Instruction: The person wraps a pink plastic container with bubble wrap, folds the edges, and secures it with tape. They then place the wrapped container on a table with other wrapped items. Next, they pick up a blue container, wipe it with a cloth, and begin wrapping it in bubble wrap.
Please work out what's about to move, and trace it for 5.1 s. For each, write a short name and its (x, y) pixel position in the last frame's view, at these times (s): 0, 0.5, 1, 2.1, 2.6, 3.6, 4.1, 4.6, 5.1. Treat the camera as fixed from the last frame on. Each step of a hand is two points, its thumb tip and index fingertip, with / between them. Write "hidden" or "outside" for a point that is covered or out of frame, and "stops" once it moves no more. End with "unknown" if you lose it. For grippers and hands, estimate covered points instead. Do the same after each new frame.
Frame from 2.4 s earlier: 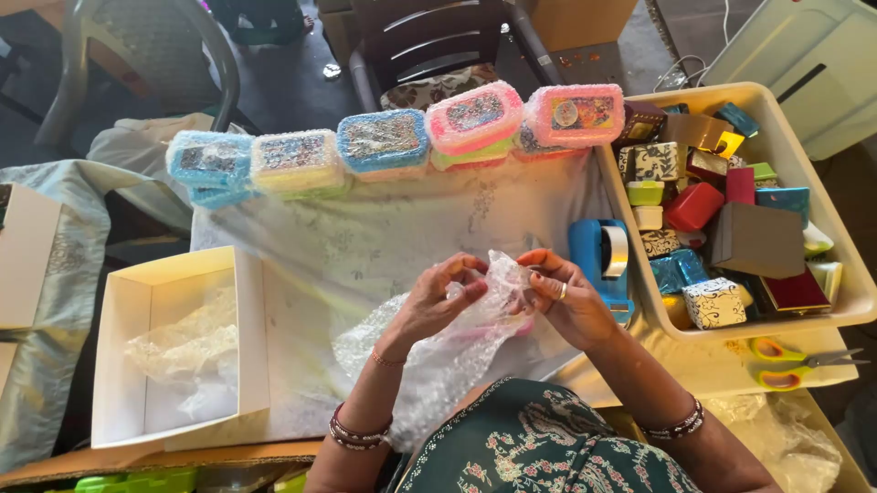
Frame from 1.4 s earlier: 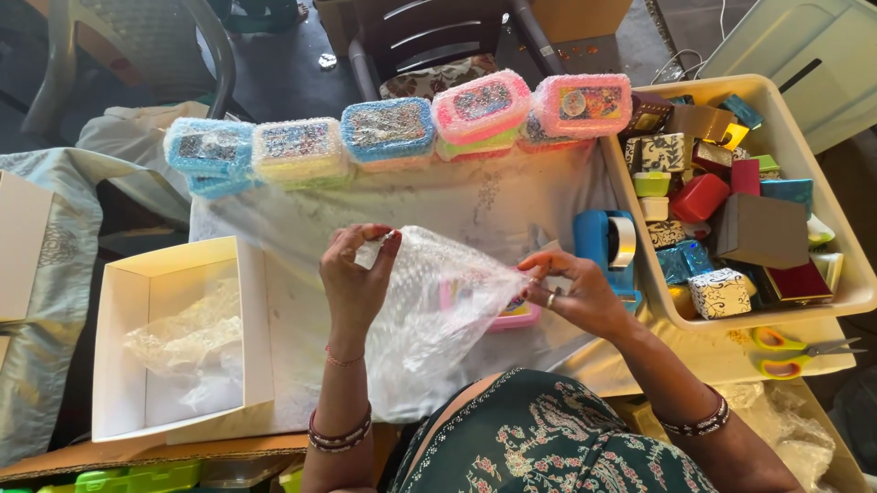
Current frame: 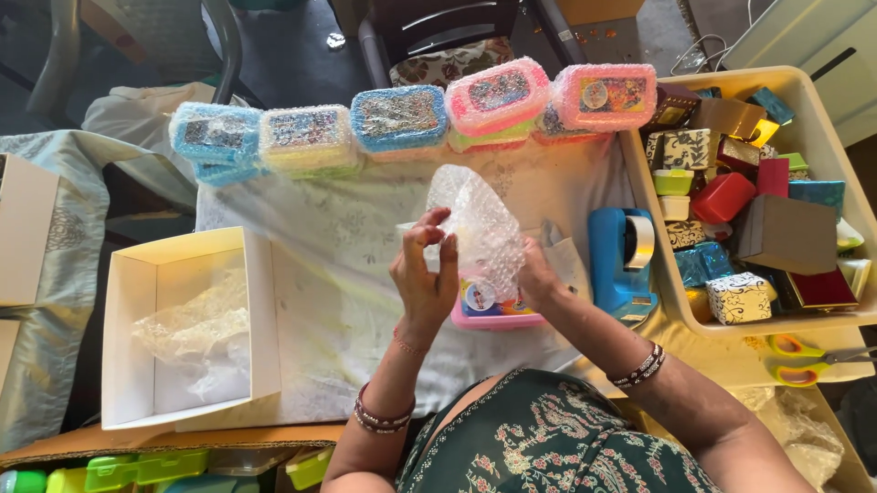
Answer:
pink plastic container: (499, 304) (499, 304) (499, 304) (537, 284) (541, 240) (562, 258) (490, 260) (485, 254) (483, 252)
clear bubble wrap sheet: (476, 236) (513, 186) (499, 250) (498, 242) (484, 287) (476, 274) (483, 285) (483, 285) (482, 266)
left hand: (449, 235)/(438, 236) (422, 248)/(438, 249) (460, 275)/(452, 255) (456, 248)/(458, 245) (521, 306)/(513, 286) (483, 270)/(484, 248) (443, 254)/(448, 251) (463, 275)/(440, 247) (482, 311)/(489, 300)
right hand: (496, 237)/(482, 233) (560, 212)/(554, 201) (547, 257)/(544, 249) (551, 287)/(577, 254) (572, 242)/(603, 215) (586, 262)/(616, 240) (531, 271)/(520, 237) (527, 285)/(525, 259) (498, 290)/(497, 247)

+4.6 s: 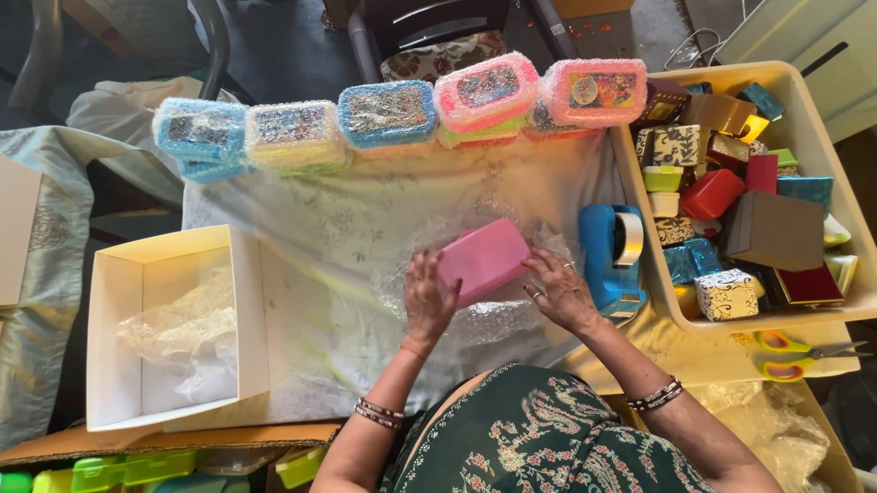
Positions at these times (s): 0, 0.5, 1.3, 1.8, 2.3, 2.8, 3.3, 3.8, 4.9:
clear bubble wrap sheet: (480, 285) (480, 275) (472, 273) (473, 270) (473, 265) (472, 261) (477, 261) (475, 262) (464, 277)
left hand: (461, 280)/(437, 252) (480, 316)/(487, 305) (503, 330)/(512, 302) (460, 282)/(449, 259) (492, 305)/(498, 276) (494, 310)/(495, 261) (489, 279)/(485, 255) (468, 258)/(451, 230) (489, 327)/(484, 325)
right hand: (526, 290)/(523, 264) (496, 296)/(496, 252) (488, 257)/(478, 219) (497, 254)/(489, 243) (499, 258)/(496, 239) (550, 244)/(551, 237) (505, 269)/(491, 249) (502, 272)/(483, 243) (495, 261)/(490, 233)

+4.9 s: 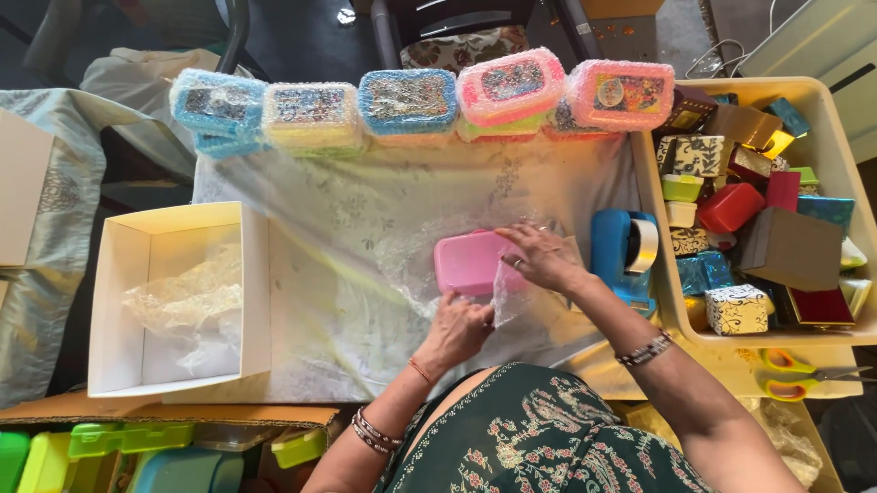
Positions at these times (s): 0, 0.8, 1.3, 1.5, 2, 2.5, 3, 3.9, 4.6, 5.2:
left hand: (490, 324)/(485, 321) (479, 349)/(496, 345) (469, 289)/(476, 280) (462, 257)/(460, 243) (488, 303)/(493, 266) (487, 307)/(492, 267) (486, 296)/(486, 268) (479, 242)/(478, 244) (479, 276)/(482, 254) (408, 255)/(426, 226)
right hand: (501, 258)/(498, 229) (509, 309)/(468, 263) (523, 287)/(522, 267) (523, 256)/(531, 252) (535, 235)/(541, 226) (559, 211)/(560, 209) (496, 273)/(487, 249) (487, 285)/(486, 246) (487, 282)/(478, 238) (488, 282)/(481, 248)

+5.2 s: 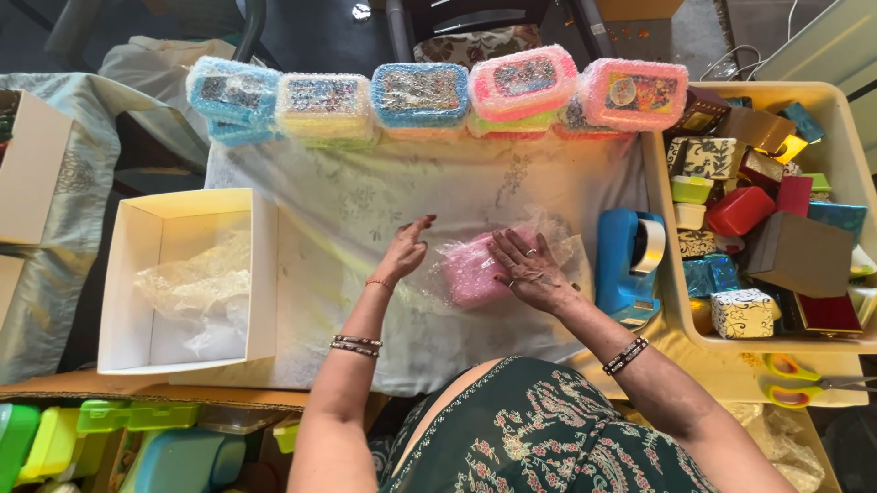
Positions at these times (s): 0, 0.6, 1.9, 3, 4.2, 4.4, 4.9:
left hand: (416, 249)/(434, 221) (423, 282)/(423, 280) (496, 283)/(490, 252) (499, 277)/(488, 251) (489, 275)/(481, 249) stops
right hand: (495, 278)/(489, 243) (494, 278)/(489, 244) (594, 229)/(588, 223) (522, 274)/(518, 244) (605, 286)/(667, 254) (612, 277)/(653, 260) (633, 268)/(636, 278)

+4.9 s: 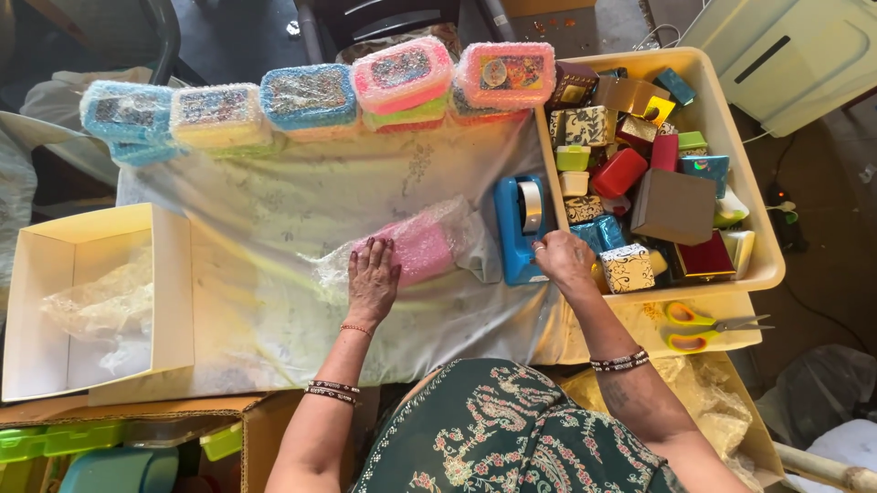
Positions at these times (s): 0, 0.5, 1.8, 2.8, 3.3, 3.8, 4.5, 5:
pink plastic container: (406, 252) (407, 250) (407, 252) (402, 258) (399, 255) (399, 255) (403, 255) (421, 241)
clear bubble wrap sheet: (403, 249) (404, 248) (404, 251) (401, 254) (398, 251) (399, 251) (403, 252) (424, 228)
strip of clear tape: hidden (541, 235) (542, 282) (416, 245) (397, 251) (397, 251) hidden hidden
left hand: (399, 267)/(389, 241) (400, 268)/(391, 241) (399, 267)/(388, 241) (402, 269)/(391, 244) (399, 267)/(384, 239) (402, 267)/(388, 235) (404, 267)/(374, 218) (412, 268)/(380, 231)
right hand: (533, 245)/(540, 255) (549, 238)/(546, 245) (540, 286)/(547, 295) (412, 237)/(413, 244) (399, 242)/(405, 252) (404, 249)/(420, 247) (446, 282)/(451, 291) (448, 251)/(460, 237)

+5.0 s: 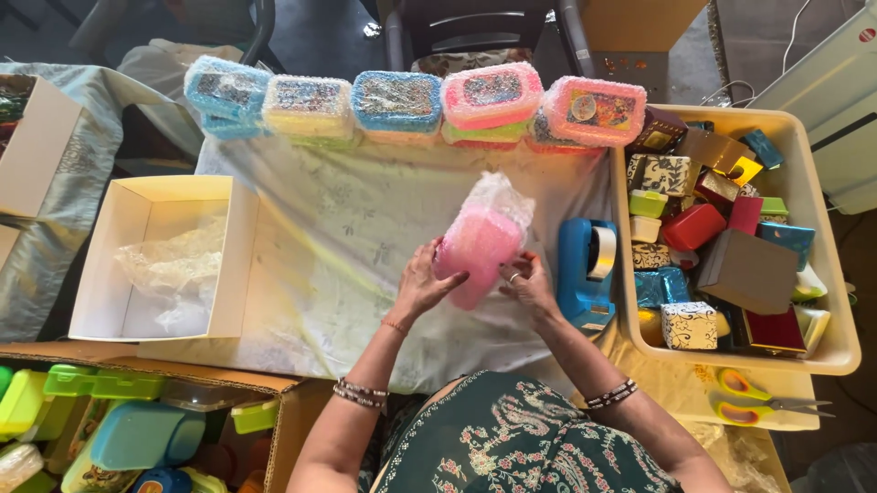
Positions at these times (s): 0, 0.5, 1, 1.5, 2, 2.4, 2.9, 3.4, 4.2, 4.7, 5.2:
pink plastic container: (478, 253) (482, 262) (487, 262) (488, 271) (488, 270) (488, 269) (490, 269) (494, 271) (488, 264) stops
clear bubble wrap sheet: (484, 241) (484, 250) (487, 249) (488, 264) (490, 260) (488, 261) (490, 267) (494, 268) (488, 260) stops
left hand: (467, 279)/(441, 237) (466, 263)/(451, 223) (470, 271)/(463, 235) (475, 269)/(477, 249) (485, 278)/(491, 258) (484, 266)/(480, 246) (480, 271)/(487, 261) (487, 274)/(485, 277) (485, 279)/(492, 265) (485, 280)/(491, 268) (489, 275)/(484, 270)
right hand: (503, 268)/(515, 256) (514, 279)/(517, 246) (516, 266)/(516, 233) (508, 266)/(508, 246) (512, 259)/(511, 245) (501, 270)/(500, 255) (503, 277)/(499, 268) (503, 286)/(505, 273) (500, 272)/(503, 262) stops

